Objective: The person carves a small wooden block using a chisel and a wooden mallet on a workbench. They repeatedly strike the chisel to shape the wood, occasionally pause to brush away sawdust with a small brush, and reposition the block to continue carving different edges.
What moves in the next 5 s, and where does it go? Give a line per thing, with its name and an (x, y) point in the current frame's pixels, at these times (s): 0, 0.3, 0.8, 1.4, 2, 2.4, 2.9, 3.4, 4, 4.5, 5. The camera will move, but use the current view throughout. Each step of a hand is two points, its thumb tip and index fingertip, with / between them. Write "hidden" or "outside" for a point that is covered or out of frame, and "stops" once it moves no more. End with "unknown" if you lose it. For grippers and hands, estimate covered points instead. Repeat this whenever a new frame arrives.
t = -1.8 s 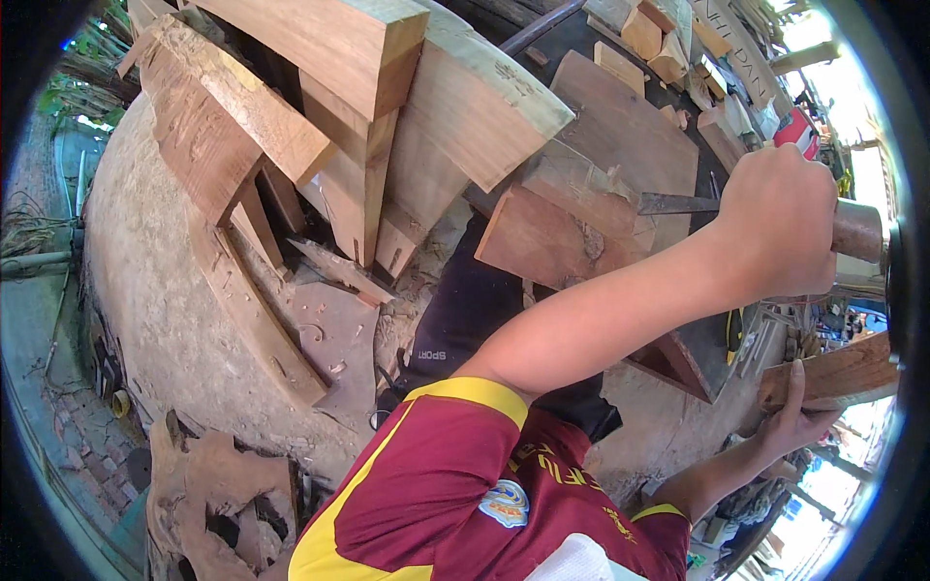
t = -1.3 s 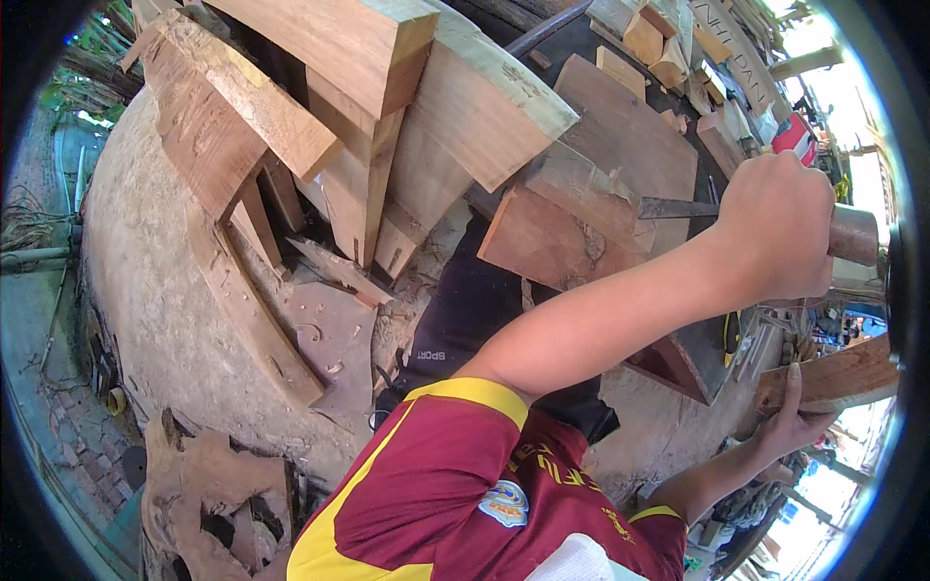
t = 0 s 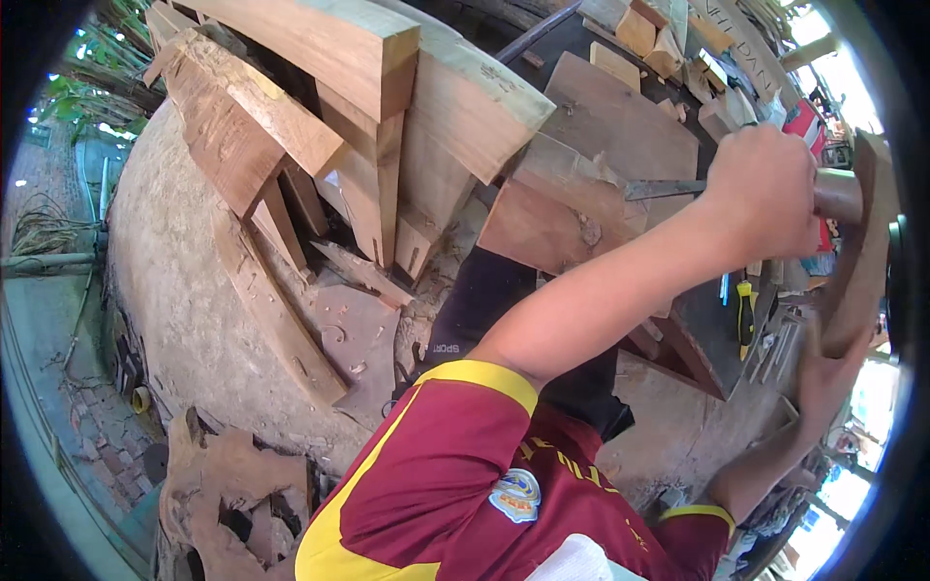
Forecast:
wood-handled chisel: (751, 190) (751, 201) (739, 208) (747, 147) (649, 84) (633, 81) (676, 92) (702, 99) (731, 104) (752, 143) (750, 177)
long wooden block mallet: (857, 269) (850, 363) (803, 266) (737, 360) (724, 352) (722, 351) (724, 352) (724, 355) (724, 347) (725, 348) (781, 364)
left hand: (796, 213)/(785, 196) (793, 227)/(783, 207) (778, 234)/(767, 212) (771, 180)/(757, 179) (684, 64)/(656, 64) (665, 54)/(638, 57) (709, 83)/(692, 84) (733, 101)/(718, 106) (749, 127)/(741, 138) (767, 169)/(747, 168) (773, 203)/(757, 188)
right hand: (844, 328)/(870, 315) (848, 341)/(873, 342) (792, 321)/(830, 300) (698, 373)/(723, 363) (683, 366)/(714, 358) (680, 365)/(713, 357) (683, 365)/(716, 359) (680, 364)/(714, 361) (683, 367)/(718, 355) (684, 365)/(719, 356) (738, 377)/(768, 376)

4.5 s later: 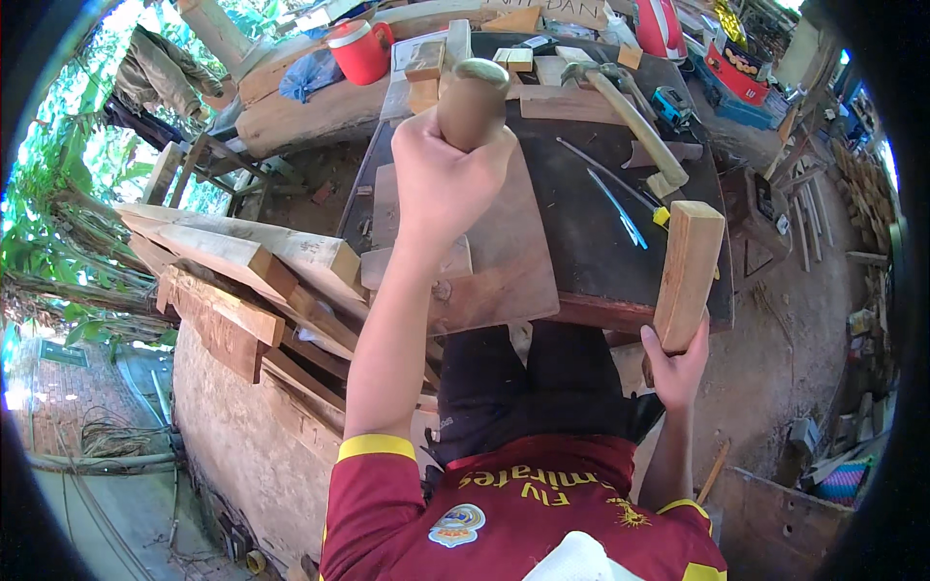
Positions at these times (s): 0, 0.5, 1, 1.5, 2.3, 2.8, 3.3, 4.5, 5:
wood-handled chisel: (462, 134) (502, 150) (524, 158) (514, 185) (233, 289) (364, 232) (313, 189) (380, 322) (381, 439)
long wooden block mallet: (686, 283) (753, 250) (768, 92) (656, 116) (687, 247) (649, 238) (649, 239) (603, 222) (594, 204)
small carved wooden block: (443, 261) (443, 261) (443, 261) (443, 261) (443, 261) (443, 261) (443, 261) (430, 291) (422, 417)
left hand: (499, 132)/(479, 153) (541, 144)/(521, 149) (555, 147)/(529, 146) (561, 171)/(544, 165) (226, 241)/(220, 268) (405, 230)/(390, 218) (346, 183)/(339, 174) (429, 327)/(414, 284) (423, 436)/(405, 420)
right hand: (651, 329)/(687, 295) (715, 301)/(754, 271) (760, 145)/(781, 95) (695, 190)/(714, 123) (650, 308)/(689, 270) (638, 307)/(666, 254) (640, 307)/(665, 255) (602, 290)/(643, 228) (657, 227)/(669, 206)

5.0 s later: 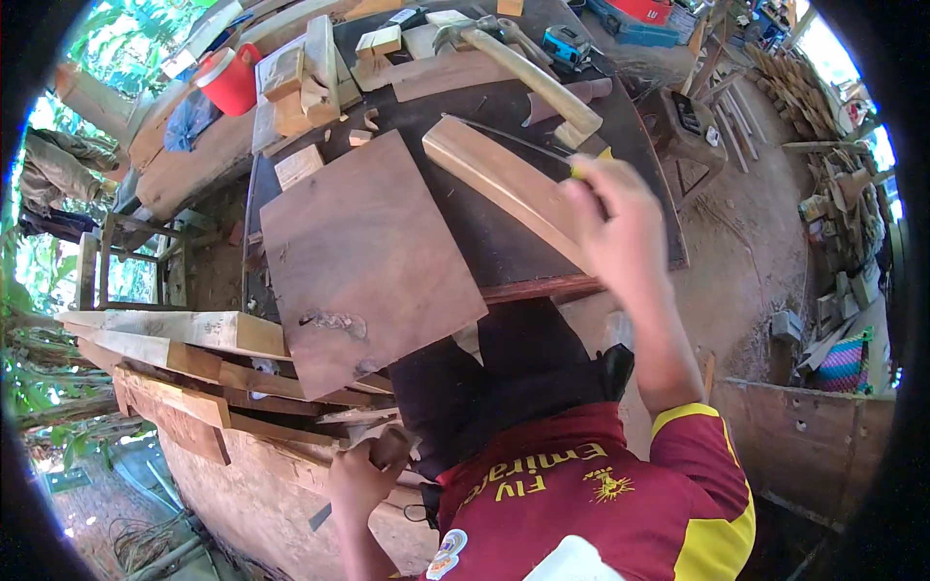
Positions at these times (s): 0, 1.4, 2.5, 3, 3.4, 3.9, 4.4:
wood-handled chisel: (360, 476) (424, 495) (429, 493) stops
small carved wooden block: (392, 442) (432, 482) (446, 488) (449, 485) (454, 487) (456, 485) (461, 486)
yellow-handled paintbrush: (599, 157) (326, 315) (266, 261) (210, 242) (223, 232) (208, 236) (227, 241)
left hand: (400, 460)/(377, 451) (438, 489)/(430, 496) (450, 492)/(445, 496) stops
right hand: (581, 186)/(589, 158) (358, 267)/(378, 238) (249, 210)/(270, 199) (202, 196)/(238, 190) (204, 205)/(235, 202) (193, 204)/(224, 200) (208, 211)/(236, 206)

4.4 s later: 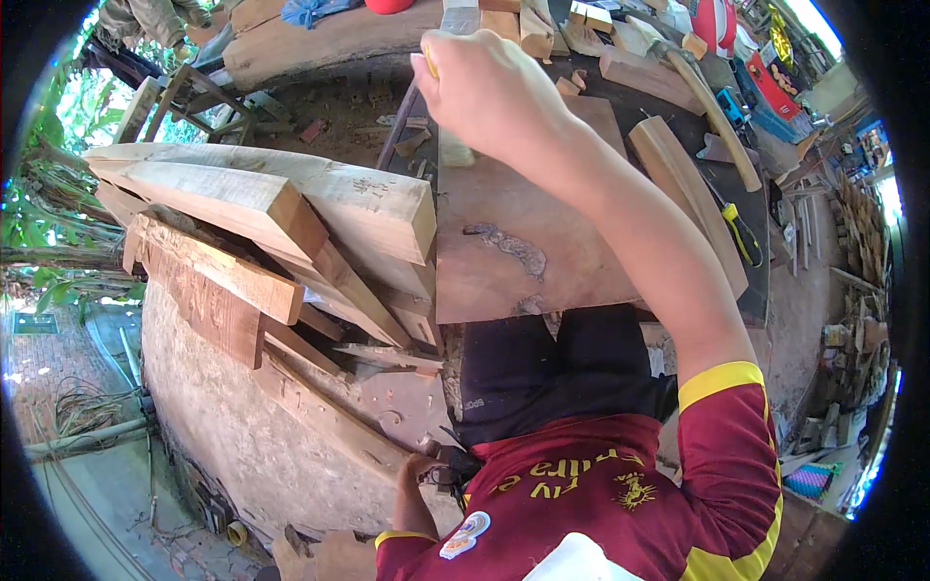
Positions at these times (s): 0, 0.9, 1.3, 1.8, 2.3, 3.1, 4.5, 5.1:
yellow-handled paintbrush: (443, 102) (379, 105) (375, 79) (413, 66) (402, 97) (468, 59) (494, 197) (530, 105)
right hand: (417, 61)/(446, 76) (332, 56)/(365, 67) (336, 54)/(370, 60) (365, 38)/(418, 53) (358, 68)/(399, 73) (445, 36)/(493, 55) (465, 119)/(523, 166) (500, 94)/(544, 121)

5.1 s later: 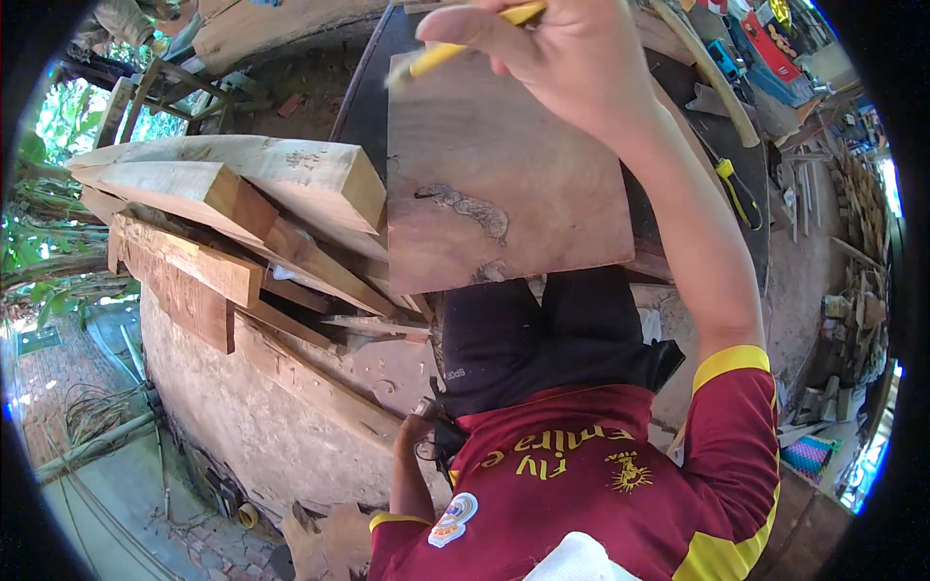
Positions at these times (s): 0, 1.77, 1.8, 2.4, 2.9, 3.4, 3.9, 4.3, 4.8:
yellow-handled paintbrush: (450, 48) (566, 45) (557, 42) (443, 23) (412, 40) (334, 53) (368, 16) (361, 37) (363, 35)
right hand: (408, 40)/(474, 64) (534, 26)/(567, 50) (526, 29)/(557, 52) (427, 17)/(432, 25) (400, 35)/(412, 39) (310, 57)/(336, 65) (346, 13)/(374, 19) (331, 34)/(355, 43) (326, 38)/(354, 47)

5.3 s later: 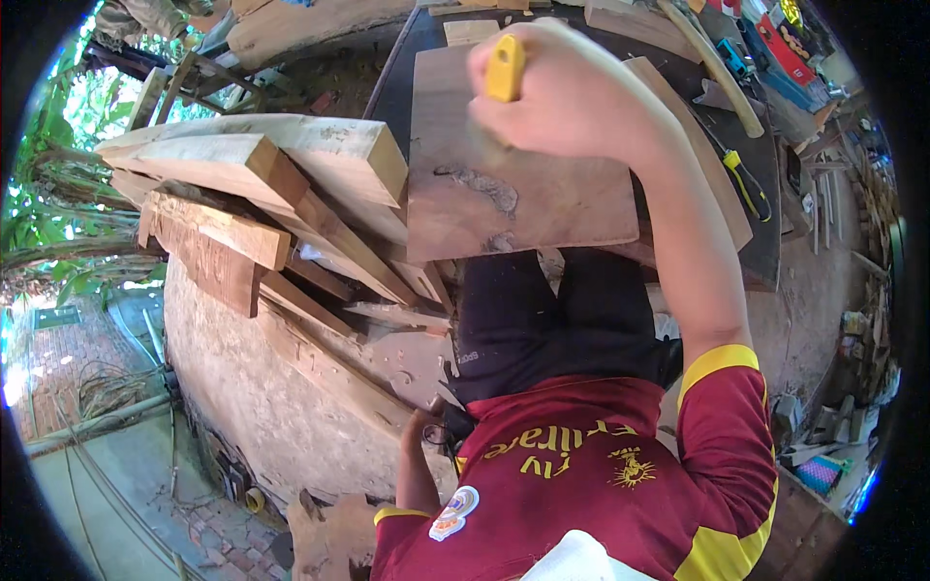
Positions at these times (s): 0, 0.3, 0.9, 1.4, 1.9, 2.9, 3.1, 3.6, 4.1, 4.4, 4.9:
wood-handled chisel: (429, 414) (431, 410) (430, 393) (409, 388) (356, 374) (481, 299) (477, 294) (441, 217) (327, 426) (306, 421) (313, 423)
small carved wooden block: (453, 418) (452, 413) (448, 409) (432, 385) (394, 323) (513, 181) (515, 180) (510, 184) (359, 345) (346, 360) (340, 368)
yellow-handled paintbrush: (501, 94) (441, 208) (569, 307) (617, 303) (710, 318) (727, 269) (678, 234) (646, 195) (464, 268) (425, 313) (414, 336)
left hand: (441, 418)/(440, 416) (428, 403)/(432, 401) (441, 400)/(438, 397) (443, 421)/(437, 421) (396, 355)/(374, 326) (496, 288)/(513, 218) (483, 274)/(483, 216) (478, 220)/(441, 134) (371, 389)/(288, 380) (344, 385)/(302, 390) (351, 390)/(311, 393)
right hand: (485, 118)/(497, 111) (426, 206)/(447, 208) (558, 322)/(569, 325) (621, 309)/(624, 317) (737, 321)/(721, 318) (769, 292)/(758, 278) (723, 261)/(723, 240) (688, 215)/(700, 187) (496, 294)/(496, 272) (448, 318)/(445, 312) (440, 334)/(436, 325)

